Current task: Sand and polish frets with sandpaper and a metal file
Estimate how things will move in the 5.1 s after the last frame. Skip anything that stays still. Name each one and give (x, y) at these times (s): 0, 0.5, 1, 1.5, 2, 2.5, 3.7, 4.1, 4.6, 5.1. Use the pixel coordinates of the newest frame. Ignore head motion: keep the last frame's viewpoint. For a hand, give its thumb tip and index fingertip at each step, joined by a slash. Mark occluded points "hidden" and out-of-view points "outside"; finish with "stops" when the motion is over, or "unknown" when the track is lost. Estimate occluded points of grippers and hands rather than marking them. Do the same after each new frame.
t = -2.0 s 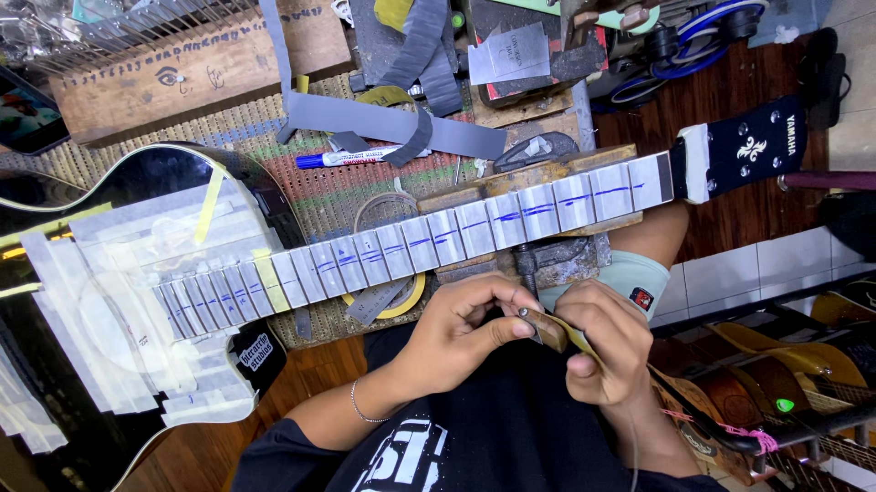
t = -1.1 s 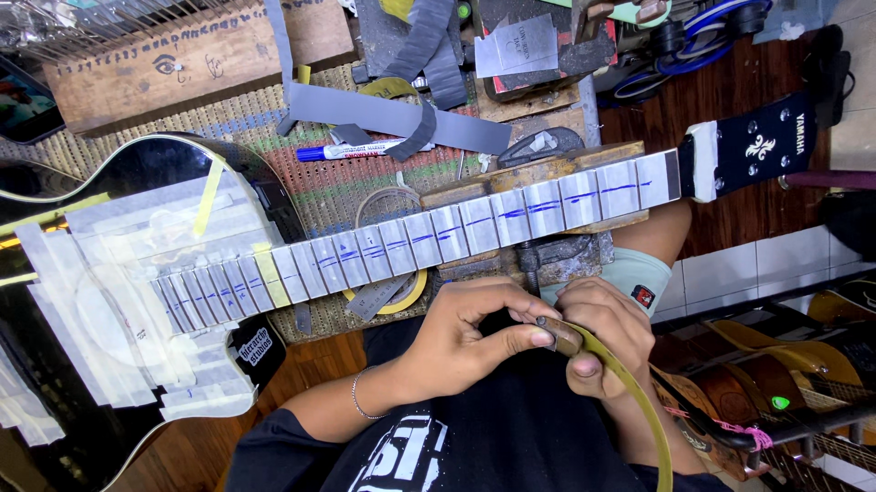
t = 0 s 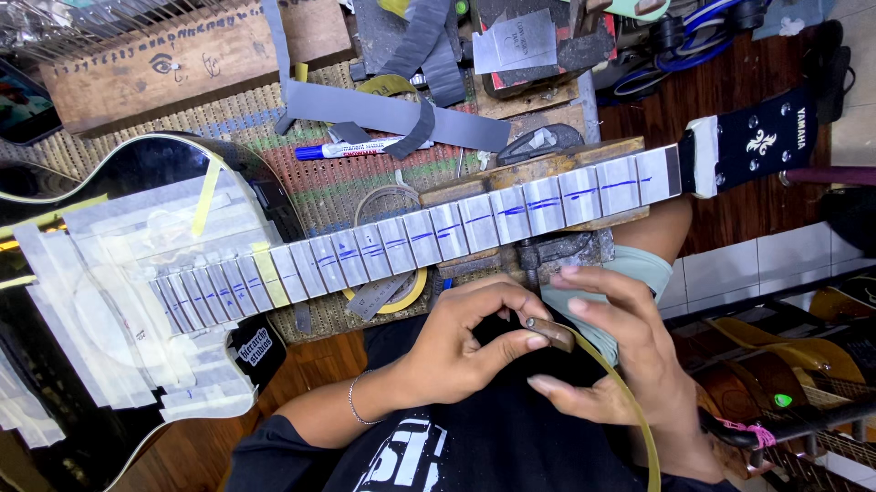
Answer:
grey sandpaper strip with yellow backing: (623, 390) (599, 380) (587, 357) (494, 317) (485, 303) (477, 286) (464, 257) (474, 284) (466, 263) (467, 256)
small metal fret file: (550, 332) (542, 315) (536, 296) (546, 233) (541, 231) (539, 226) (534, 203) (537, 227) (536, 211) (536, 205)
left hand: (546, 335)/(549, 323) (525, 318)/(537, 297) (519, 284)/(534, 278) (525, 223)/(513, 176) (523, 208)/(510, 167) (525, 198)/(510, 166) (510, 211)/(514, 172) (525, 210)/(511, 170) (511, 211)/(512, 170) (516, 204)/(516, 168)
right hand: (536, 380)/(572, 304) (542, 329)/(548, 315) (526, 317)/(546, 299) (536, 235)/(563, 247) (544, 235)/(561, 256) (545, 229)/(557, 257) (557, 217)/(556, 236) (562, 245)/(557, 252) (535, 214)/(554, 241) (543, 213)/(556, 239)

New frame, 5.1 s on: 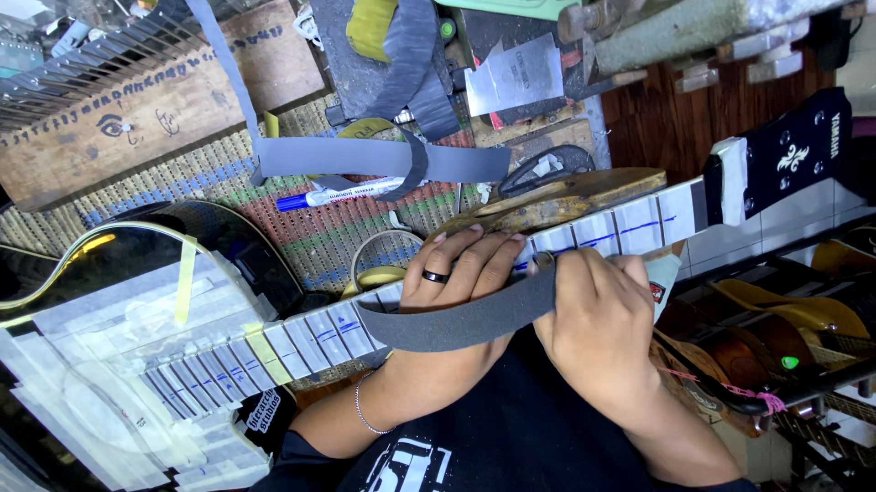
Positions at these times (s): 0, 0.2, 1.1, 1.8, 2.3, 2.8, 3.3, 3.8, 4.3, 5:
grey sandpaper strip with yellow backing: (472, 323) (481, 344) (473, 328) (478, 333) (471, 318) (475, 332) (481, 345) (474, 325) (469, 311) (478, 341)
small metal fret file: (543, 261) (549, 281) (547, 270) (550, 271) (550, 276) (551, 280) (551, 285) hidden hidden (551, 285)
left hand: (524, 279)/(521, 238) (539, 284)/(520, 242) (532, 292)/(522, 242) (539, 291)/(526, 242) (534, 297)/(528, 247) (531, 292)/(525, 243) (536, 294)/(522, 243) (523, 299)/(524, 246) (521, 302)/(523, 251) (532, 296)/(525, 246)
right hand: (552, 270)/(568, 299) (576, 302)/(578, 323) (577, 290)/(561, 282) (578, 291)/(565, 287) (575, 291)/(565, 275) (579, 303)/(566, 293) (588, 316)/(567, 296) (580, 298)/(565, 280) (568, 289)/(562, 282) (579, 309)/(567, 301)

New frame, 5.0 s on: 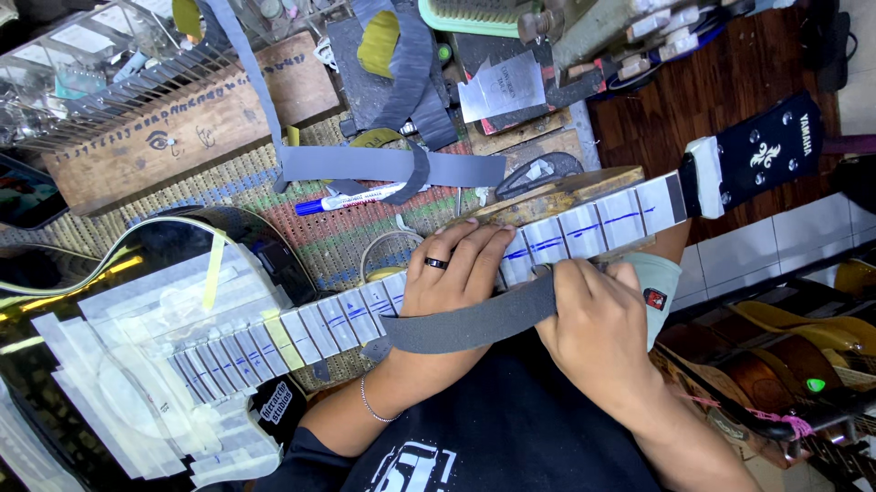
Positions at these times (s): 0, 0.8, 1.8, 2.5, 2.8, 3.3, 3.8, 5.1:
grey sandpaper strip with yellow backing: (476, 324) (475, 306) (475, 313) (477, 309) (483, 326) (468, 290) (474, 307) outside
small metal fret file: (542, 271) hidden hidden hidden (545, 274) hidden hidden (445, 407)
left hand: (522, 276)/(513, 228) (517, 280)/(515, 228) (521, 273)/(514, 230) (519, 278)/(515, 230) (525, 278)/(514, 231) (518, 281)/(512, 234) (513, 284)/(506, 235) (418, 426)/(420, 403)
right hand: (569, 292)/(557, 284) (567, 277)/(554, 267) (566, 289)/(558, 275) (566, 290)/(556, 264) (571, 299)/(561, 274) (560, 273)/(551, 256) (562, 285)/(565, 289) (443, 401)/(454, 389)

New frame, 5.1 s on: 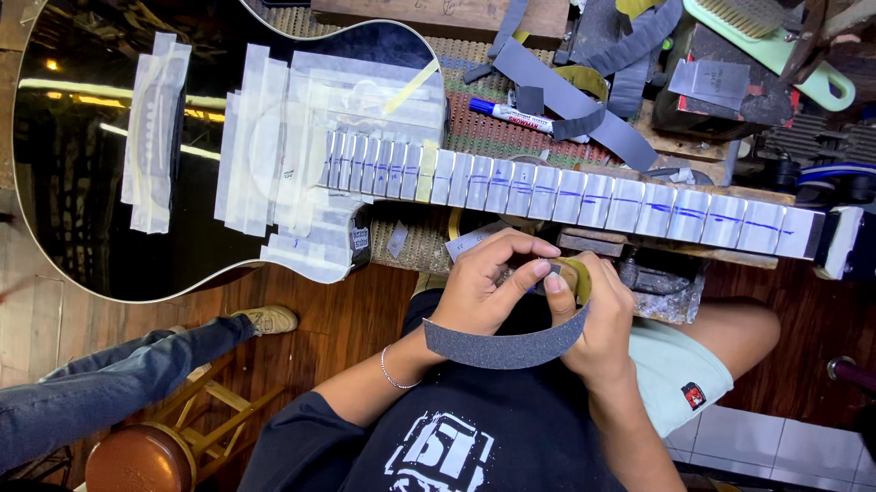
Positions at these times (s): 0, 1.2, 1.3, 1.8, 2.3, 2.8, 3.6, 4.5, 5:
grey sandpaper strip with yellow backing: (517, 351) (603, 396) (597, 390) (596, 370) (608, 373) (625, 349) (674, 358) (705, 374) (638, 355)
small metal fret file: (563, 275) (565, 314) (569, 313) (574, 306) (583, 301) (607, 295) hidden hidden hidden
left hand: (548, 264)/(555, 250) (563, 301)/(563, 276) (565, 303)/(568, 276) (572, 300)/(570, 275) (562, 297)/(575, 274) (529, 277)/(547, 263) (571, 333)/(586, 277) (577, 327)/(598, 282) (577, 304)/(596, 273)
right hand: (557, 274)/(556, 283) (549, 318)/(572, 298) (553, 314)/(577, 298) (554, 309)/(582, 287) (566, 298)/(592, 279) (588, 293)/(614, 270) (574, 326)/(583, 291) (588, 327)/(644, 274) (573, 318)/(629, 274)

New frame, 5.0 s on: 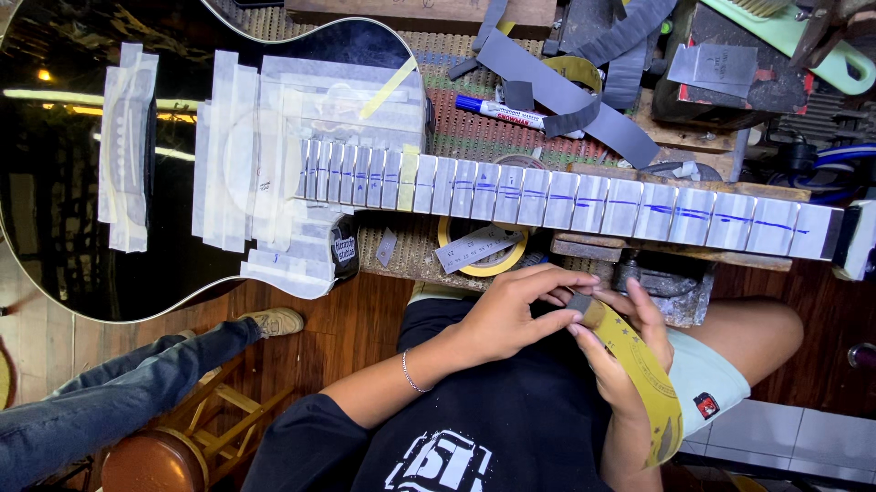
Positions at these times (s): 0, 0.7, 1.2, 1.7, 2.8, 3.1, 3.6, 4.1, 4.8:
grey sandpaper strip with yellow backing: (643, 369) (657, 335) (642, 332) (627, 336) (638, 273) (643, 271) (630, 273) (596, 290) (631, 297)
left hand: (575, 315)/(596, 281) (570, 290)/(593, 269) (564, 283)/(587, 271) (555, 282)/(583, 266) (570, 279)/(591, 263) (574, 278)/(591, 264) (579, 290)/(590, 271) (561, 293)/(568, 274) (575, 282)/(577, 285)
right hand: (573, 327)/(633, 280) (621, 304)/(655, 283) (612, 367)/(683, 319) (625, 404)/(652, 325) (643, 299)/(651, 279) (639, 300)/(651, 278) (628, 305)/(636, 291) (576, 312)/(578, 301) (604, 318)/(638, 274)

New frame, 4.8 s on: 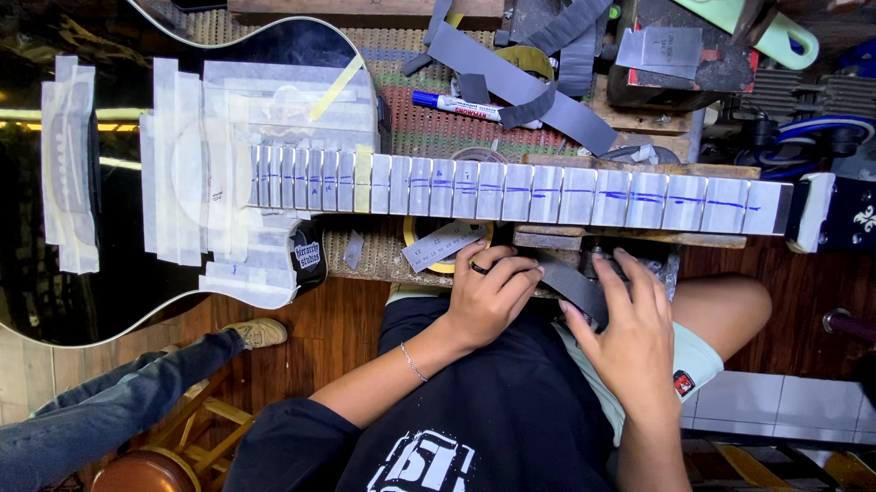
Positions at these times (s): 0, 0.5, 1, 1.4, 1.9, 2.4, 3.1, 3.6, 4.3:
grey sandpaper strip with yellow backing: (575, 284) (596, 268) (575, 268) (602, 273) stops
short steel ruler: (442, 245) (442, 245) (442, 245) (442, 245) (442, 245) (447, 242) (425, 250) (412, 255) (412, 253)
left hand: (536, 272)/(538, 274) (537, 263)/(538, 267) (540, 290)/(543, 272) (550, 395)/(582, 329) (445, 314)/(484, 260) (443, 245)/(440, 234) (498, 241)/(492, 234) (497, 235)/(490, 241) (489, 240)/(494, 228)
right hand: (567, 305)/(596, 259) (631, 287)/(628, 255) (586, 293)/(599, 269) (600, 329)/(589, 250) (465, 374)/(448, 309) (483, 334)/(451, 320) (478, 329)/(456, 341) (487, 328)/(461, 334) (494, 325)/(469, 335)

